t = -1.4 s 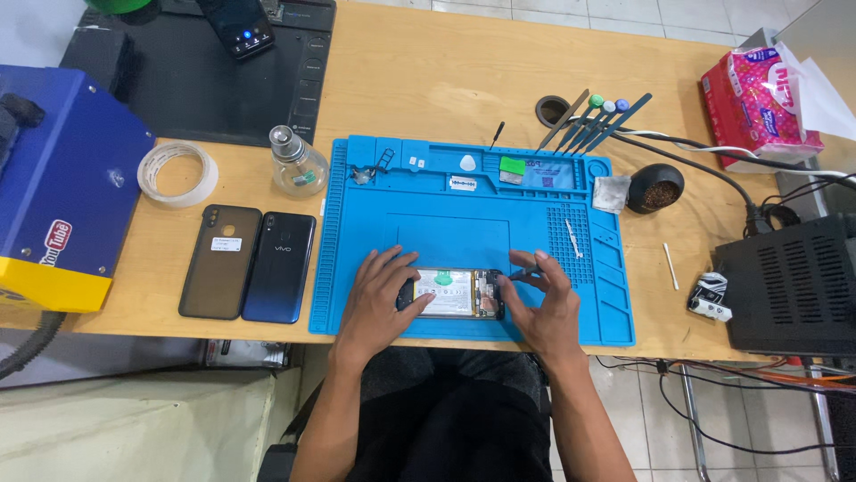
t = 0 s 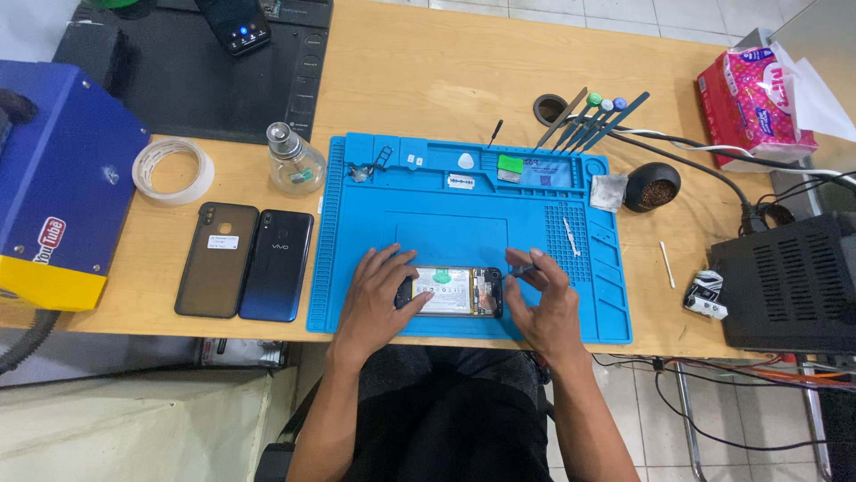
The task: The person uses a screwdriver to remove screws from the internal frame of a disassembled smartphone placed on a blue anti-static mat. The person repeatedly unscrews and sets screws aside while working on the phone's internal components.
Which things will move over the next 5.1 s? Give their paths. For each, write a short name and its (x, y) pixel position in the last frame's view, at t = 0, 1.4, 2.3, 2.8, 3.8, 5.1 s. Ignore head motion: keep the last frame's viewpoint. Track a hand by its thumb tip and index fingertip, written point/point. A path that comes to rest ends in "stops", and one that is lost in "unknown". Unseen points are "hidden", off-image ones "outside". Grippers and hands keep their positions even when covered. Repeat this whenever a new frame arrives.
black precision screwdriver: (524, 270) (524, 269) (523, 269) (522, 267) (523, 266) (548, 263)
right hand: (509, 278)/(533, 249) (513, 275)/(534, 249) (516, 276)/(538, 247) (514, 277)/(532, 246) (515, 274)/(533, 243) (535, 274)/(583, 237)

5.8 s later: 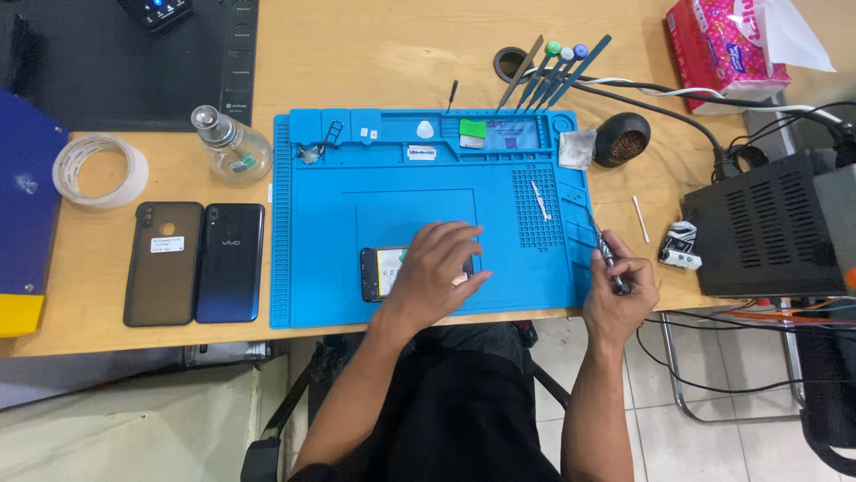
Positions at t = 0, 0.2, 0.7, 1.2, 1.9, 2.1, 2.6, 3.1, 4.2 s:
black precision screwdriver: (606, 253) (606, 254) (602, 244) (603, 244) (607, 252) (609, 253) (611, 254) (623, 266) (508, 255)
left hand: (491, 274)/(482, 254) (544, 250)/(545, 235) (569, 228)/(584, 205) (569, 224)/(585, 204) (569, 228)/(581, 211) (566, 228)/(579, 217) (566, 228)/(578, 217) (532, 210)/(543, 184) (400, 304)/(381, 254)
right hand: (596, 250)/(610, 274) (593, 248)/(603, 276) (593, 241)/(602, 269) (594, 240)/(602, 269) (598, 247)/(616, 264) (600, 250)/(646, 260) (602, 248)/(645, 256) (611, 257)/(674, 274) (486, 261)/(546, 238)

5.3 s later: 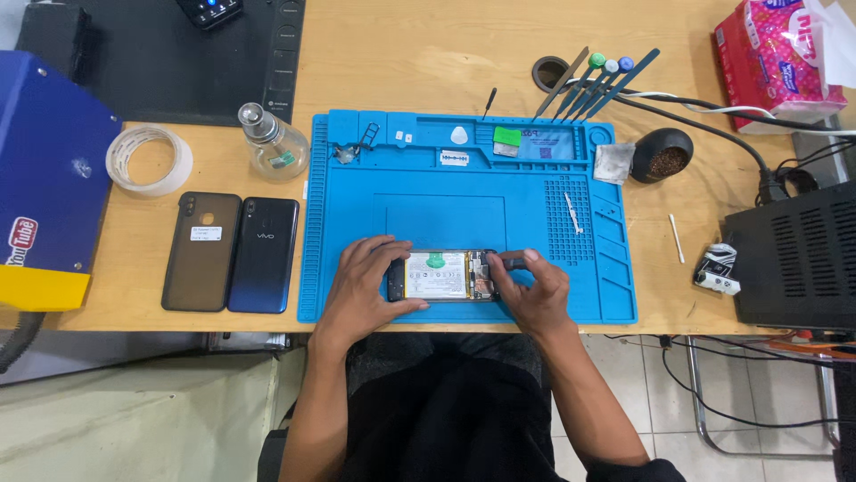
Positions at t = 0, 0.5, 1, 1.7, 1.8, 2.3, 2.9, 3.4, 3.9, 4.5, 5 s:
right hand: (491, 258)/(525, 247) (486, 256)/(508, 232) (500, 263)/(521, 239) (500, 265)/(520, 243) (496, 264)/(520, 242) (498, 266)/(514, 243) (493, 266)/(511, 240) (500, 264)/(510, 243) (509, 266)/(527, 244) (503, 263)/(523, 234) (504, 264)/(519, 236)

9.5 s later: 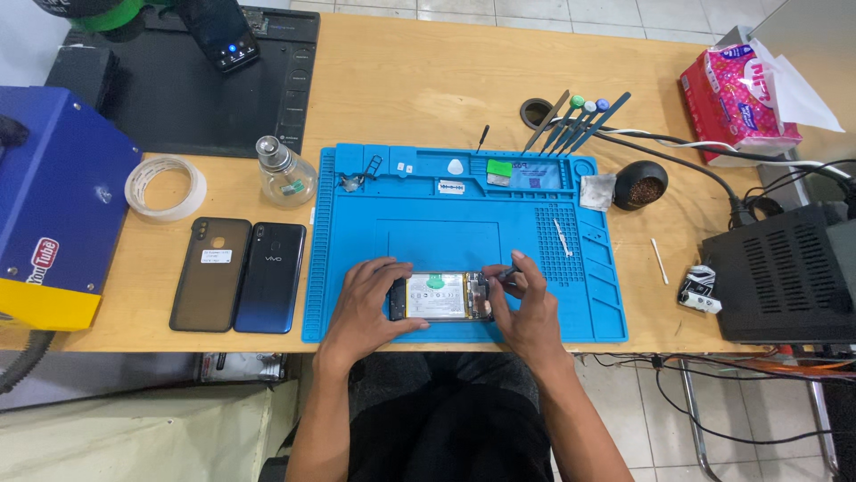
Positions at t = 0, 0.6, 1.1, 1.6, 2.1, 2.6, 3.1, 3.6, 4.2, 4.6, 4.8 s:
right hand: (494, 284)/(515, 253) (498, 282)/(521, 249) (494, 284)/(509, 254) (495, 285)/(515, 265) (500, 286)/(518, 266) (495, 285)/(516, 271) (503, 281)/(534, 257) (499, 281)/(523, 254) (498, 285)/(509, 261) (495, 287)/(522, 261) (506, 283)/(523, 258)

